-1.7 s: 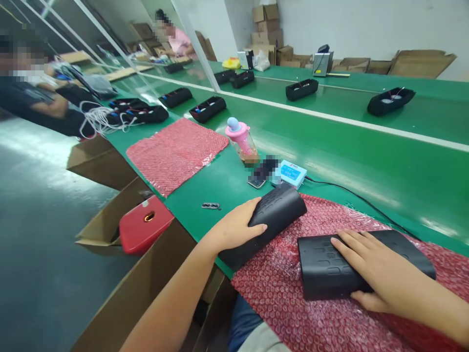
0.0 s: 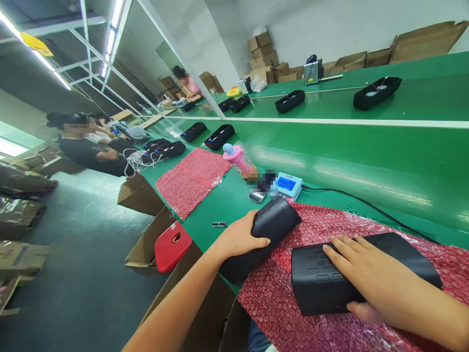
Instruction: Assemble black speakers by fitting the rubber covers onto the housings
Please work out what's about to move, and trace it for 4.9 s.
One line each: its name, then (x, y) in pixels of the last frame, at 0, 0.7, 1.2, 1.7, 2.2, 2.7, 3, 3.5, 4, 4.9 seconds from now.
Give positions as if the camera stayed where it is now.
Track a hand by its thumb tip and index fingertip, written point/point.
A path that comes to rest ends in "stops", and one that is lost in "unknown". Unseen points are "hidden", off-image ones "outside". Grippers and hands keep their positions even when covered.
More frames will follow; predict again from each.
left hand: (267, 241)/(260, 212) (271, 235)/(261, 219) (263, 247)/(261, 213) (265, 249)/(261, 215) (259, 256)/(259, 213) (258, 254)/(258, 213) stops

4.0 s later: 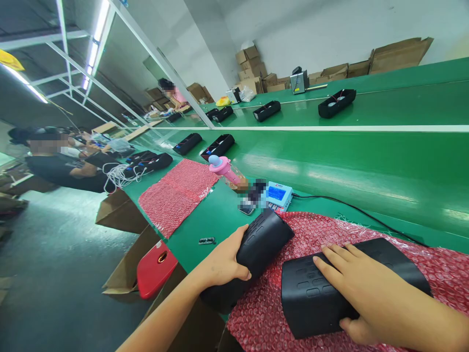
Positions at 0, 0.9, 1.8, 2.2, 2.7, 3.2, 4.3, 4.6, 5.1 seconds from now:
black speaker with patterned cover: (249, 256) (250, 256) (250, 256) (251, 257) (252, 258) (252, 263) (292, 137) (330, 142) (349, 150)
black speaker with patterned cover: (353, 287) (354, 286) (354, 286) (354, 287) (353, 287) (351, 288) (339, 277) (342, 265) (343, 264)
left hand: (247, 273)/(249, 227) (247, 272)/(249, 227) (252, 267)/(250, 227) (257, 260)/(250, 227) (263, 256)/(252, 234) (255, 273)/(253, 233) (299, 137)/(275, 112) (335, 148)/(319, 117) (335, 168)/(330, 149)
right hand: (338, 327)/(313, 262) (341, 327)/(314, 262) (340, 326)/(313, 262) (340, 325)/(313, 262) (339, 328)/(313, 262) (339, 329)/(313, 260) (332, 311)/(310, 256) (321, 276)/(310, 255) (319, 272)/(309, 253)

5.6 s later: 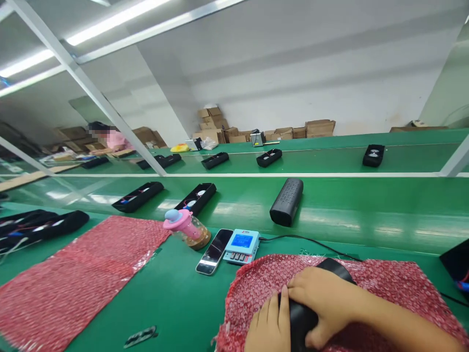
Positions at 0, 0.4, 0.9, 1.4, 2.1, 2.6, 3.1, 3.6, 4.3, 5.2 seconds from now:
black speaker with patterned cover: (311, 305) (304, 300) (306, 296) (305, 297) (305, 293) stops
right hand: (308, 349)/(290, 303) (327, 317)/(314, 288) (315, 320)/(310, 295) (309, 321)/(305, 301) (310, 320)/(309, 295) (312, 319)/(309, 297) (313, 319)/(310, 298) (311, 318)/(309, 295) stops

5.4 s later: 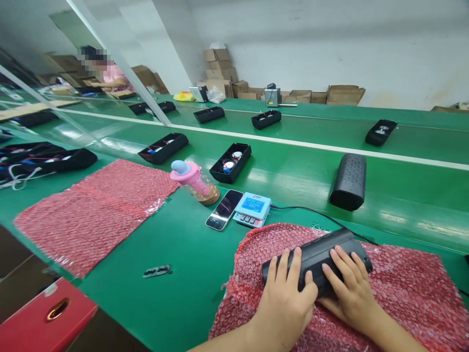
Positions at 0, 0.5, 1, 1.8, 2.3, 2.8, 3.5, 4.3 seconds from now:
black speaker with patterned cover: (317, 265) (317, 265) (318, 265) (317, 263) (317, 263) (317, 264) (319, 268) (345, 181)
left hand: (309, 293)/(310, 280) (309, 292)/(310, 279) (310, 293)/(311, 278) (315, 293)/(315, 268) (316, 295)/(318, 269) (313, 288)/(315, 271) (311, 288)/(313, 282) (347, 319)/(345, 308)
right hand: (319, 292)/(322, 270) (320, 289)/(324, 273) (318, 291)/(319, 270) (321, 290)/(320, 269) (320, 290)/(326, 263) (320, 292)/(322, 267) (326, 292)/(323, 273) (339, 193)/(357, 173)

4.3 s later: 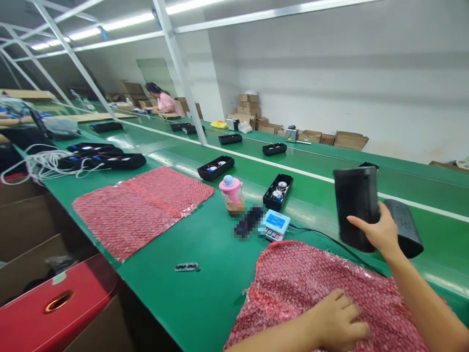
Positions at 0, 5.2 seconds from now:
black speaker with patterned cover: (357, 208) (435, 230)

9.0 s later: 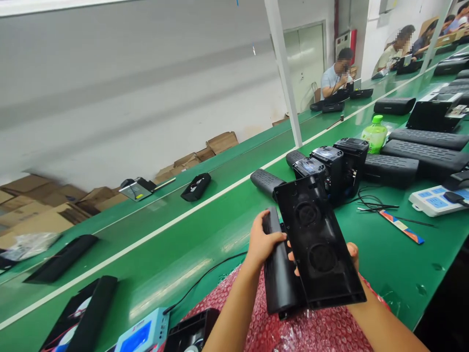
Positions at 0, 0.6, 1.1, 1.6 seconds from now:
black speaker cover shell: (278, 262) hidden hidden (246, 276)
black speaker cover shell: (317, 241) (302, 258) (292, 263) (296, 259)
right hand: (343, 244)/(297, 247) (310, 261)/(288, 262) (297, 266)/(272, 271) (308, 258)/(286, 266)

